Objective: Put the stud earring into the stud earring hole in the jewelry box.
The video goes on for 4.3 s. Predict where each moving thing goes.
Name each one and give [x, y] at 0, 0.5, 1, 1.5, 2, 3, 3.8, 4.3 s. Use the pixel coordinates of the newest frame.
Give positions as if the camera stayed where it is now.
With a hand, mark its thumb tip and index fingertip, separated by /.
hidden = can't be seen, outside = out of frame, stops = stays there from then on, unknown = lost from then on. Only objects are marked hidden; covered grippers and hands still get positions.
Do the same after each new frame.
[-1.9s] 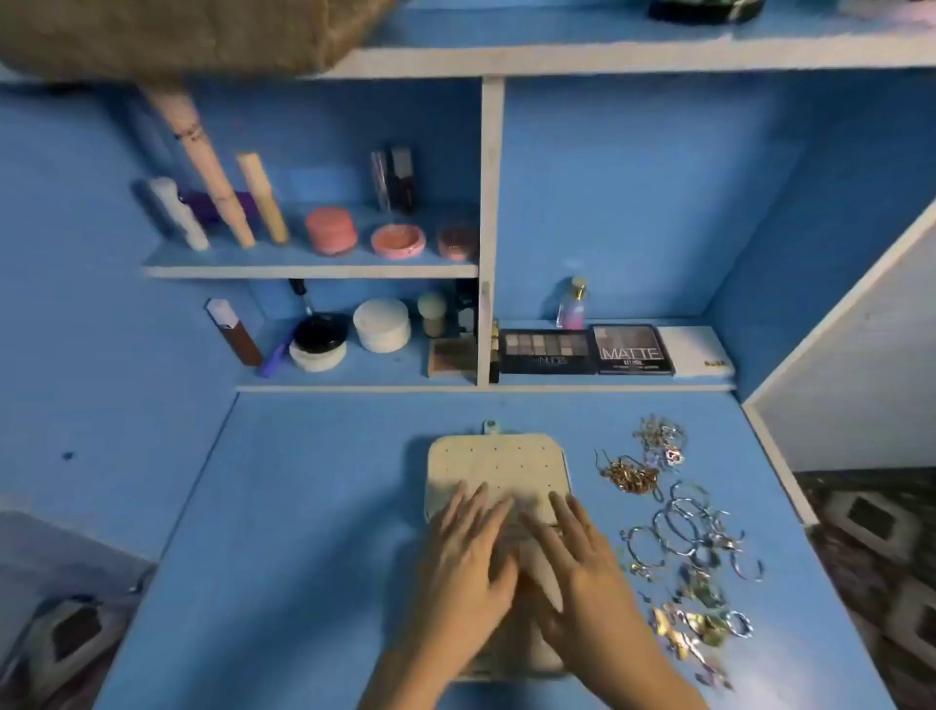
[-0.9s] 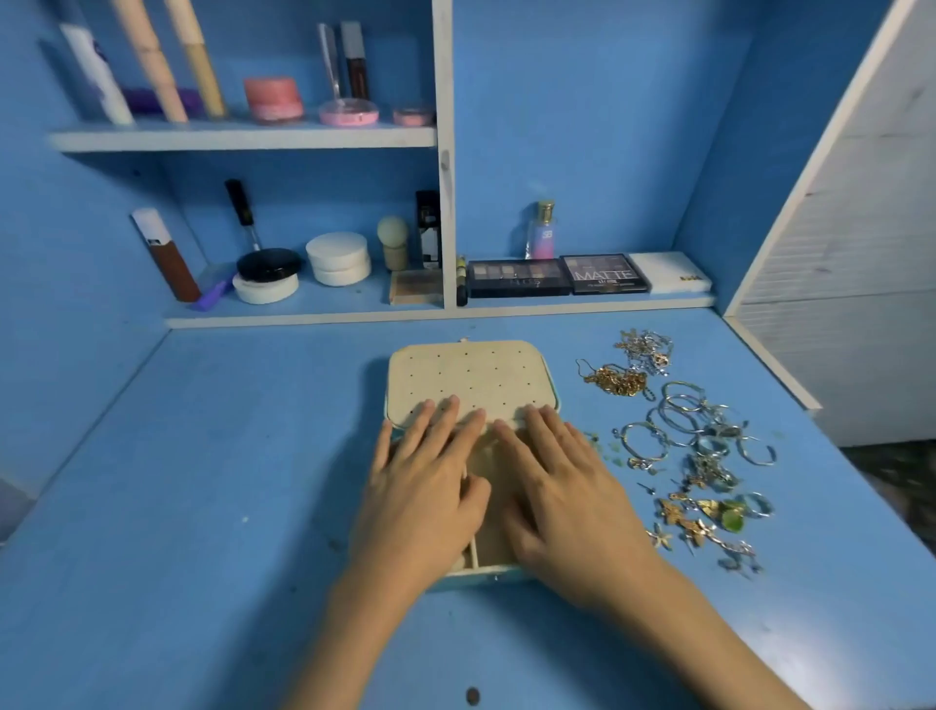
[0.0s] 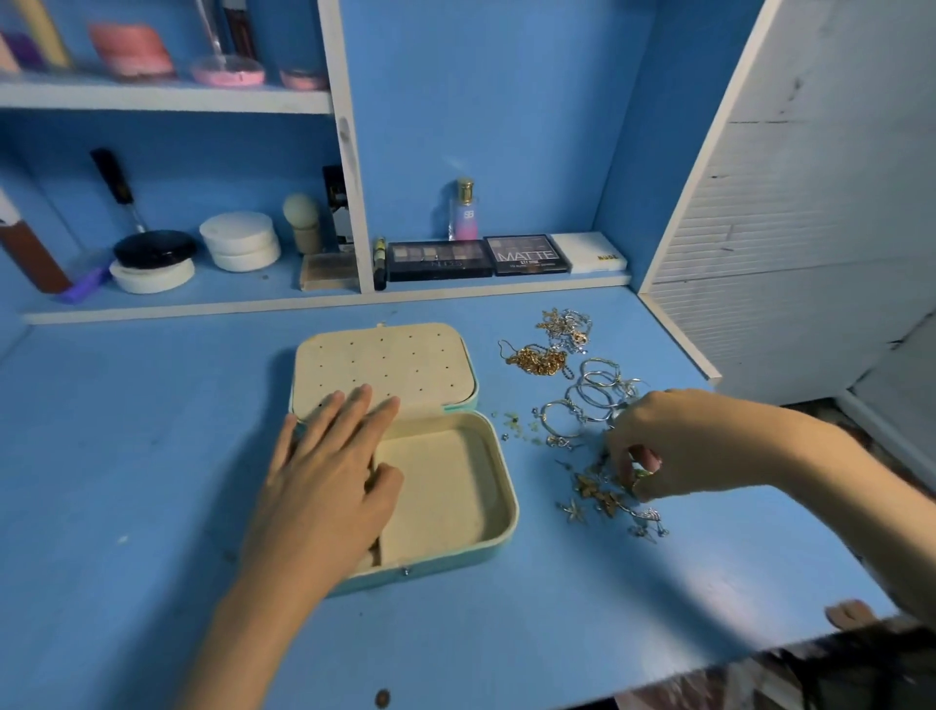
cream perforated earring panel of the jewelry box: [383, 370] [383, 370] [388, 362] [380, 351] stops
green gem stud earring with gold rim: [638, 476] [559, 431] [451, 323] [443, 321] [454, 321] stops
left hand: [384, 462]/[397, 379] [411, 399]/[404, 371] [416, 313]/[411, 282] [425, 307]/[423, 280] [441, 307]/[429, 283] [447, 302]/[432, 286] stops
right hand: [623, 495]/[614, 489] [554, 434]/[556, 422] [448, 328]/[445, 320] [449, 325]/[438, 311] [461, 320]/[446, 309] [463, 319]/[457, 311] [516, 393]/[506, 397] [499, 409]/[487, 413]

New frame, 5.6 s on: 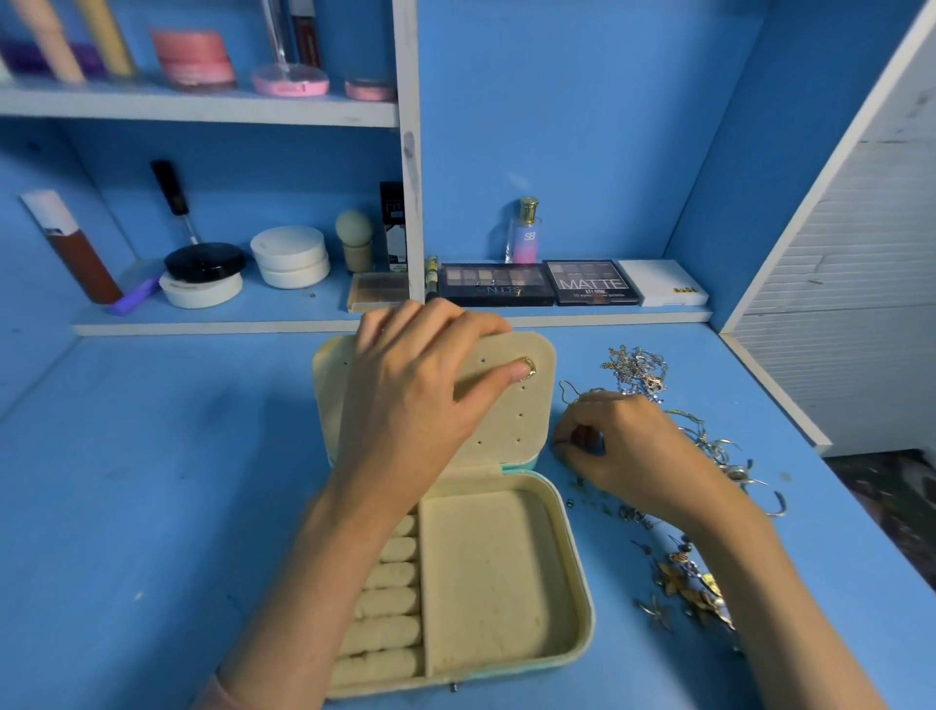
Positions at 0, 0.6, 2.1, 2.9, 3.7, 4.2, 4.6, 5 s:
cream perforated earring panel of the jewelry box: [434, 400] [438, 469] [441, 474] [437, 456] [430, 445] [427, 442] [432, 421] [427, 399]
green gem stud earring with gold rim: [526, 367] hidden hidden [551, 460] [544, 433] [543, 432] [534, 403] [521, 370]
green gem stud earring with gold rim: [741, 565] [741, 565] [741, 565] [741, 565] [741, 565] [727, 556] [626, 483] [512, 396]
left hand: [529, 350]/[497, 328] [542, 454]/[508, 454] [551, 458]/[515, 455] [545, 441]/[509, 440] [534, 412]/[493, 401] [530, 411]/[492, 401] [532, 393]/[497, 366] [465, 350]/[465, 308]
right hand: [560, 445]/[553, 448] [565, 438]/[558, 440] [562, 457]/[547, 462] [560, 429]/[537, 413] [736, 574]/[695, 559] [710, 549]/[696, 558] [623, 480]/[618, 475] [502, 408]/[508, 392]

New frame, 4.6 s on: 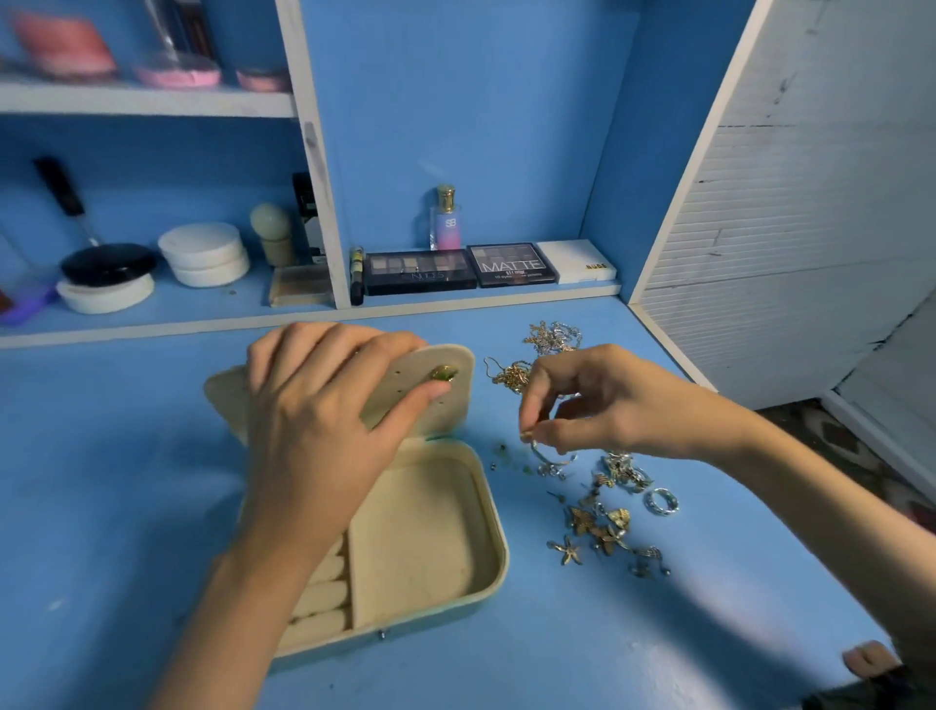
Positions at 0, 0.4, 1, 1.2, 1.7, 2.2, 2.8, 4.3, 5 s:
cream perforated earring panel of the jewelry box: [347, 398] [344, 379] stops
green gem stud earring with gold rim: [443, 373] [433, 346] stops
green gem stud earring with gold rim: [528, 436] [412, 365] [379, 357] [380, 357] [384, 349] stops
left hand: [438, 364]/[406, 342] [375, 330]/[374, 290] [369, 336]/[375, 309] [365, 335]/[375, 309] [372, 342]/[376, 313] [386, 338]/[376, 315] stops
right hand: [529, 436]/[523, 432] [412, 380]/[413, 363] [406, 352]/[400, 342] [401, 352]/[399, 344] [404, 343]/[412, 339] [466, 344]/[445, 341] [519, 420]/[505, 425] [523, 438]/[516, 443] [507, 423]/[507, 426]

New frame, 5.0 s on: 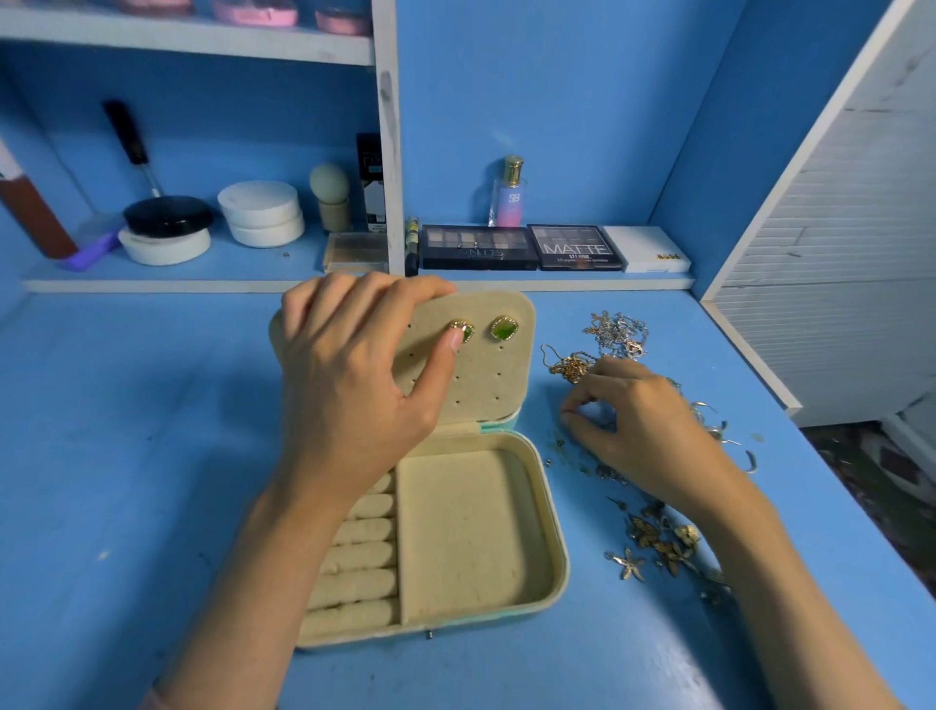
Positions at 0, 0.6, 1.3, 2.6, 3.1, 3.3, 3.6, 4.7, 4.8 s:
cream perforated earring panel of the jewelry box: [405, 360] [405, 362] [404, 362] [410, 413] [411, 419] [414, 419] [413, 424] [415, 406] [413, 390]
green gem stud earring with gold rim: [461, 329] [460, 330] [461, 331] [475, 418] [474, 425] [476, 426] [478, 432] [479, 404] [474, 385]
left hand: [455, 311]/[439, 287] [455, 310]/[439, 286] [455, 311]/[439, 287] [469, 405]/[454, 394] [470, 407]/[454, 398] [468, 407]/[451, 403] [468, 412]/[453, 409] [471, 387]/[453, 378] [466, 370]/[448, 353]
right hand: [565, 417]/[564, 420] [575, 414]/[568, 412] [567, 408]/[565, 409] [487, 383]/[480, 395] [482, 396]/[477, 406] [477, 400]/[472, 410] [480, 415]/[474, 425] [484, 367]/[462, 370] [502, 320]/[478, 330]

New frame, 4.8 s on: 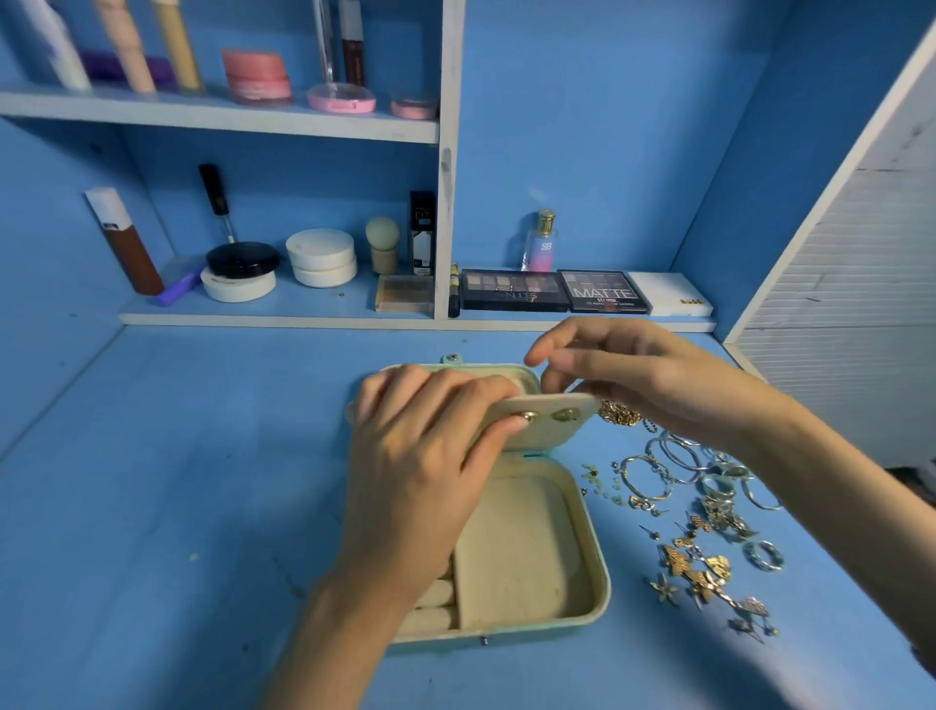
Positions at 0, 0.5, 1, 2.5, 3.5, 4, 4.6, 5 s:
cream perforated earring panel of the jewelry box: [474, 420] [470, 396] [470, 396] [455, 394] [466, 398] stops
green gem stud earring with gold rim: [526, 417] [515, 373] stops
small silver stud earring: hidden hidden hidden [706, 525] [466, 385] [470, 373] stops
left hand: [520, 404]/[504, 389] [512, 358]/[490, 327] [497, 362]/[492, 318] [478, 363]/[471, 325] [432, 359]/[459, 317] [431, 361]/[459, 319] [431, 360]/[463, 317] [454, 359]/[465, 320]
right hand: [552, 361]/[529, 369] [524, 377]/[535, 353] [522, 379]/[532, 348] [717, 522]/[726, 526] [477, 390]/[463, 387] [482, 375]/[470, 380] [477, 365]/[485, 364] [494, 374]/[483, 364]

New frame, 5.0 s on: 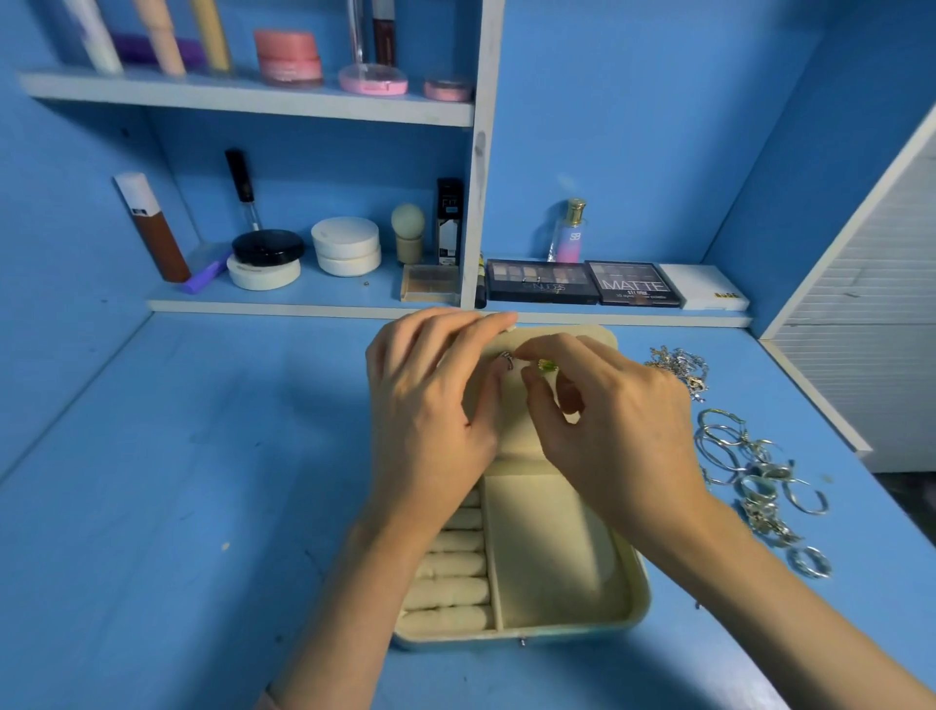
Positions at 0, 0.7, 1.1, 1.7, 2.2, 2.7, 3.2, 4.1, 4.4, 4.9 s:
cream perforated earring panel of the jewelry box: [502, 392] [496, 386] [494, 387] [494, 388] [493, 387] [493, 386] [493, 386] [514, 440] [513, 460] [514, 466]
small silver stud earring: [505, 360] [506, 362] [505, 362] [505, 361] [505, 361] [504, 361] [504, 362] [532, 445] [535, 470] [535, 475]
left hand: [490, 351]/[502, 311] [494, 350]/[500, 313] [496, 349]/[500, 312] [495, 348]/[499, 311] [493, 348]/[499, 311] [494, 349]/[498, 312] [495, 348]/[497, 311] [516, 434]/[506, 416] [515, 449]/[506, 449] [509, 451]/[504, 455]
right hand: [533, 366]/[521, 356] [648, 422]/[635, 425] [640, 453]/[620, 452] [662, 471]/[642, 474] [653, 468]/[641, 475] [633, 451]/[630, 453] [638, 447]/[623, 440] [562, 394]/[563, 395] [531, 432]/[526, 441] [524, 441]/[521, 453]

